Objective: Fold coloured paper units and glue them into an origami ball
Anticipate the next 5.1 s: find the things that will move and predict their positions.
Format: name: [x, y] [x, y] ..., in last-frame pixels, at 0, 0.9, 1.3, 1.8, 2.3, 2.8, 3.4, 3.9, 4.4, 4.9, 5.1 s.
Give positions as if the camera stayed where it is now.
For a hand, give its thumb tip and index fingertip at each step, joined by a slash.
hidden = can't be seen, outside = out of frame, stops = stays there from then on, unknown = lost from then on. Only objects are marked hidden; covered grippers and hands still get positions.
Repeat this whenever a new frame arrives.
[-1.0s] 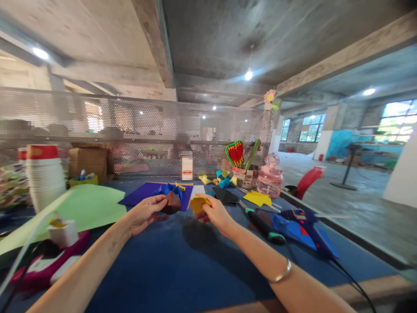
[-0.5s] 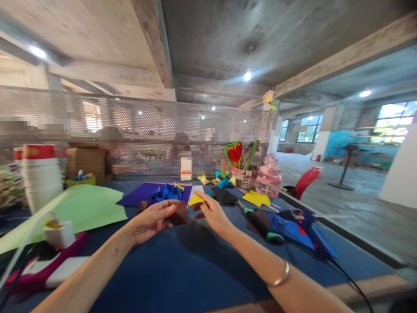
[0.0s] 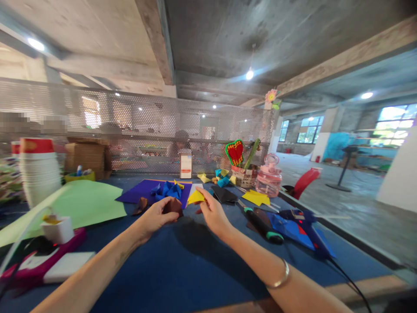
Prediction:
yellow folded paper unit: [195, 197] [194, 199] [196, 196] [194, 199] [190, 199] [188, 199] [189, 203] [186, 205] stops
brown folded paper unit: [174, 208] [180, 221] [175, 218] [175, 217] [177, 217] [176, 213] stops
left hand: [181, 215]/[181, 206] [175, 226]/[187, 215] [182, 209]/[183, 211] [178, 197]/[182, 216] [179, 197]/[183, 217] [173, 197]/[182, 211] [176, 196]/[183, 211] [176, 197]/[183, 208] [174, 196]/[180, 208] stops
right hand: [200, 201]/[195, 187] [203, 204]/[193, 184] [205, 203]/[195, 184] [203, 204]/[193, 184] [198, 206]/[192, 185] [195, 208]/[190, 187] [190, 208]/[188, 197] [187, 212]/[184, 199] [185, 213]/[183, 199] stops

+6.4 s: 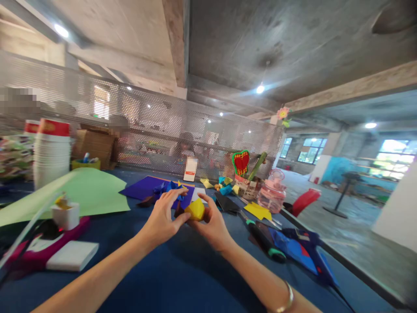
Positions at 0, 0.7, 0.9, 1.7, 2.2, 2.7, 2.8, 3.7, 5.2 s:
yellow folded paper unit: [195, 210] [182, 192] [179, 189] [155, 171] [139, 160] [147, 163] [148, 164] [176, 192] [186, 221]
brown folded paper unit: [180, 212] [182, 209] [180, 207] [162, 189] [151, 178] [151, 179] [152, 180] [174, 208] [172, 216]
brown folded paper unit: [146, 202] [146, 202] [146, 202] [146, 202] [146, 202] [146, 202] [146, 202] [204, 194] [198, 204]
left hand: [188, 212]/[189, 190] [179, 200]/[180, 190] [176, 198]/[178, 195] unknown
right hand: [187, 223]/[198, 195] [199, 207]/[200, 195] [195, 211]/[197, 203] [194, 217]/[196, 214] [188, 222]/[190, 221] [164, 199]/[152, 196] [156, 204]/[148, 194] [207, 188]/[201, 191] [201, 196]/[197, 198]

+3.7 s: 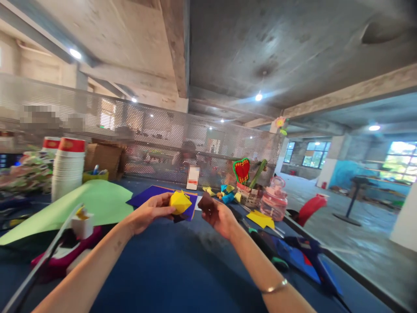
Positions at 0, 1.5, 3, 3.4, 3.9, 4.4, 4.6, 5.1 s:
yellow folded paper unit: [180, 202] [189, 230] [182, 201] [174, 199] [163, 198] [152, 193] [144, 191] [144, 193]
brown folded paper unit: [179, 217] [176, 224] [185, 220] [183, 217] [168, 217] [162, 209] [157, 201] [157, 203]
brown folded paper unit: [206, 203] [200, 213] [193, 195] [187, 196] [176, 192] [164, 186] [154, 183] [154, 183]
left hand: [178, 209]/[184, 198] [189, 234]/[193, 220] [177, 198]/[183, 197] [171, 197]/[178, 199] [164, 192]/[171, 196] [152, 189]/[159, 189] [143, 189]/[149, 187] [144, 186]/[150, 187]
right hand: [208, 197]/[203, 200] [203, 205]/[200, 207] [201, 209]/[196, 210] [186, 226]/[187, 213] [188, 228]/[188, 216] [192, 224]/[190, 218] [190, 223]/[190, 218] [167, 210]/[167, 206]

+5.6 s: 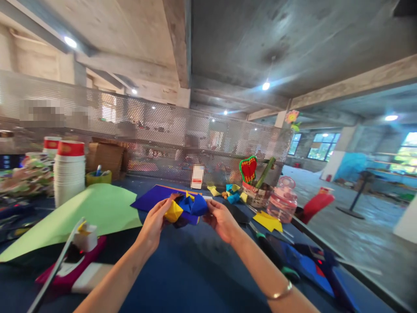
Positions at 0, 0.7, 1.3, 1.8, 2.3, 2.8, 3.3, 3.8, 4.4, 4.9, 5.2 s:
yellow folded paper unit: [173, 211] [180, 212] [180, 212] [182, 213] [183, 214] [184, 215] [190, 221] [198, 218] [189, 224] [182, 220] [173, 212]
brown folded paper unit: [180, 223] [183, 223] hidden hidden hidden hidden hidden [190, 211] [197, 238] [197, 225] [182, 224]
brown folded paper unit: [176, 197] [178, 198] [179, 198] [181, 199] [185, 201] [187, 201] [196, 206] [202, 202] [196, 210] [192, 202] [183, 197]
blue folded paper unit: [194, 205] [197, 208] [196, 211] [197, 213] [197, 214] [197, 214] [207, 218] [207, 223] [206, 228] [191, 212] [182, 209]
left hand: [174, 200]/[174, 199] [180, 203]/[176, 199] [181, 205]/[176, 197] [183, 207]/[178, 197] [187, 211]/[181, 198] [185, 209]/[181, 199] [191, 224]/[187, 199] [179, 204]/[186, 203] [186, 210]/[199, 223] [184, 209]/[196, 216] [175, 203]/[180, 205]
right hand: [205, 201]/[202, 205] [206, 207]/[202, 208] [204, 211]/[200, 214] [203, 210]/[196, 207] [201, 213]/[196, 208] [202, 212]/[195, 207] [211, 204]/[190, 214] [207, 209]/[203, 206] [201, 217]/[199, 222] unknown

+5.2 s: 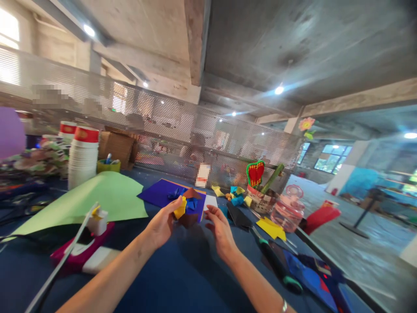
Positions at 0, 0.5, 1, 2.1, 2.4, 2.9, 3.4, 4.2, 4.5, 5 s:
yellow folded paper unit: [180, 207] [162, 205] [172, 212] [181, 209] [182, 208] hidden hidden [182, 208] [186, 208] [188, 209]
brown folded paper unit: [188, 220] [172, 216] hidden [185, 221] [187, 221] hidden hidden [189, 221] [193, 220] [195, 219]
brown folded paper unit: [191, 194] [175, 195] [184, 204] [188, 200] [192, 199] hidden hidden [194, 196] stops
blue folded paper unit: [191, 205] [170, 205] [163, 210] [169, 214] [171, 211] hidden hidden [171, 208] [173, 208] [177, 204]
blue folded paper unit: [192, 201] [192, 201] [194, 199] [211, 214] [212, 213] [220, 210] [220, 210] [218, 213] [214, 208] [213, 207]
left hand: [183, 199]/[188, 202] [165, 188]/[173, 194] [170, 202]/[170, 200] [175, 203]/[179, 204] [177, 203]/[180, 203] unknown
right hand: [208, 212]/[206, 207] [201, 205]/[198, 201] [194, 202]/[196, 200] [210, 211]/[210, 212] [211, 209]/[211, 208] [217, 207]/[215, 199] [219, 213]/[216, 208] [220, 207]/[218, 204] [215, 210]/[220, 203] [215, 215]/[218, 207]

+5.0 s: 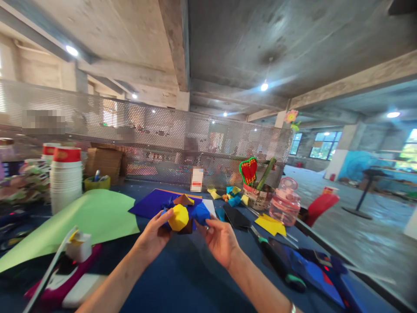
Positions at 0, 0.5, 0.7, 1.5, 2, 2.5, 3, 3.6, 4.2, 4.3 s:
yellow folded paper unit: [179, 217] [179, 225] [180, 224] [174, 210] [179, 208] [180, 209] [189, 218] [195, 229] [190, 223] [183, 241]
brown folded paper unit: [186, 228] [186, 237] [186, 235] [182, 221] [184, 222] [185, 223] [190, 231] [190, 235] [189, 238] [196, 234]
brown folded paper unit: [183, 201] [187, 208] [187, 207] [180, 201] [183, 201] [186, 202] [189, 202] [200, 212] [196, 208] [176, 224]
blue folded paper unit: [166, 214] [165, 215] [165, 215] [163, 219] [169, 216] [170, 216] [176, 220] [180, 226] [182, 215] hidden
blue folded paper unit: [201, 213] [212, 214] [211, 211] [206, 221] [204, 223] [203, 224] [207, 222] [210, 223] [211, 220] hidden
left hand: [175, 212]/[176, 209] [173, 221]/[173, 207] [174, 221]/[174, 208] [167, 209]/[173, 207] [167, 209]/[173, 210] [168, 212]/[174, 210] [175, 219]/[180, 209] [180, 227]/[184, 217] [184, 220]/[196, 228] [178, 214]/[193, 222]
right hand: [206, 220]/[209, 211] [213, 224]/[213, 217] [213, 220]/[211, 215] [207, 214]/[204, 217] [204, 217]/[202, 220] [204, 217]/[201, 220] [209, 215]/[204, 218] [209, 214]/[196, 213] [214, 213]/[205, 216] unknown

